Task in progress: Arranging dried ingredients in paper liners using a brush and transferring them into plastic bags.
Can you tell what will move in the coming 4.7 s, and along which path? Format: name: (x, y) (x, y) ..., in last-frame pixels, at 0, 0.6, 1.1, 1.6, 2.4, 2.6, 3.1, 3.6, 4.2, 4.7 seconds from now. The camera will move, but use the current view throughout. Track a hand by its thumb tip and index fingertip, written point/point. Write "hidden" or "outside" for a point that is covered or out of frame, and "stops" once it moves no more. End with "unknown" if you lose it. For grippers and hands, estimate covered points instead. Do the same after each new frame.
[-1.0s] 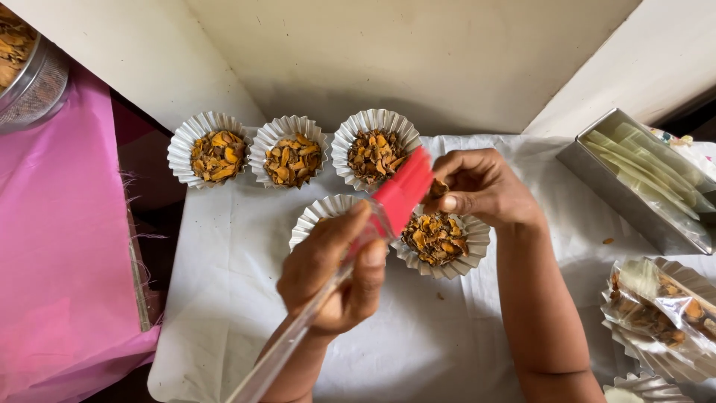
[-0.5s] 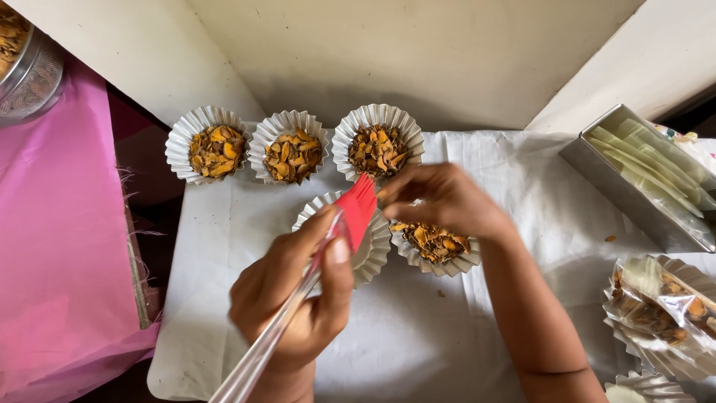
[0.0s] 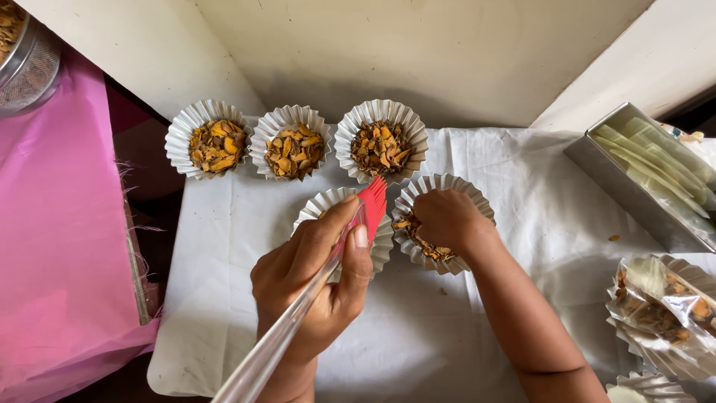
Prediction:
red silicone brush with clear handle: (304, 293) (334, 226) (351, 220) (344, 212) (368, 211) (307, 224) (365, 186) (370, 165) (350, 197) (313, 221)
left hand: (355, 232)/(352, 203) (396, 203)/(396, 177) (368, 185)/(372, 179) (368, 188)/(371, 184) (403, 196)/(403, 175) (357, 191)/(354, 168) (406, 191)/(405, 177) (399, 185)/(406, 183) (393, 199)/(403, 182) (364, 194)/(367, 171)
right hand: (433, 227)/(436, 228) (424, 200)/(429, 198) (407, 190)/(419, 194) (408, 228)/(411, 212) (433, 193)/(437, 192) (405, 204)/(405, 202) (419, 210)/(429, 204) (437, 206)/(438, 214) (441, 201)/(445, 192) (406, 210)/(404, 203)

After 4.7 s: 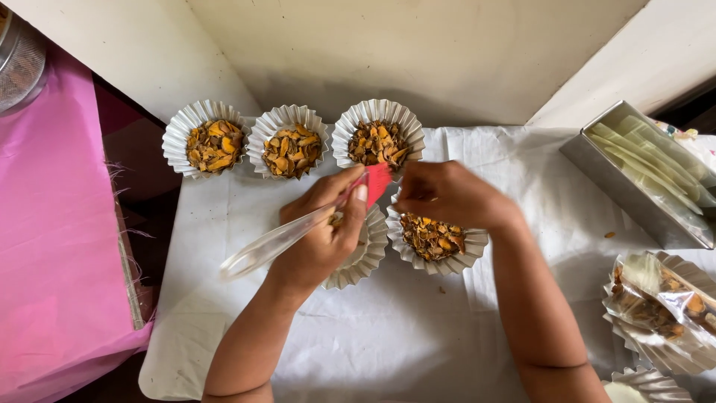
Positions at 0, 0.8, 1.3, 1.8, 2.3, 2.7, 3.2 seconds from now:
red silicone brush with clear handle: (311, 219) (304, 181) (305, 180) (314, 186) (308, 194) (334, 192) (334, 190)
paper liner of dark dried pieces: (377, 141) (377, 141) (419, 136) (508, 152) stops
paper liner of small dried pieces: (437, 229) (437, 229) (437, 229) (437, 229) (437, 229) (435, 225) (424, 193)
left hand: (363, 191)/(365, 168) (299, 192)/(302, 185) (299, 192)/(301, 185) (313, 193)/(305, 202) (308, 199)/(308, 196) (335, 200)/(334, 194) (341, 197)/(330, 196)
right hand: (403, 207)/(401, 200) (446, 168)/(447, 159) (460, 154)/(457, 160) (548, 153)/(551, 168) (486, 168)/(485, 157) (432, 175)/(430, 172) (443, 145)/(439, 143)

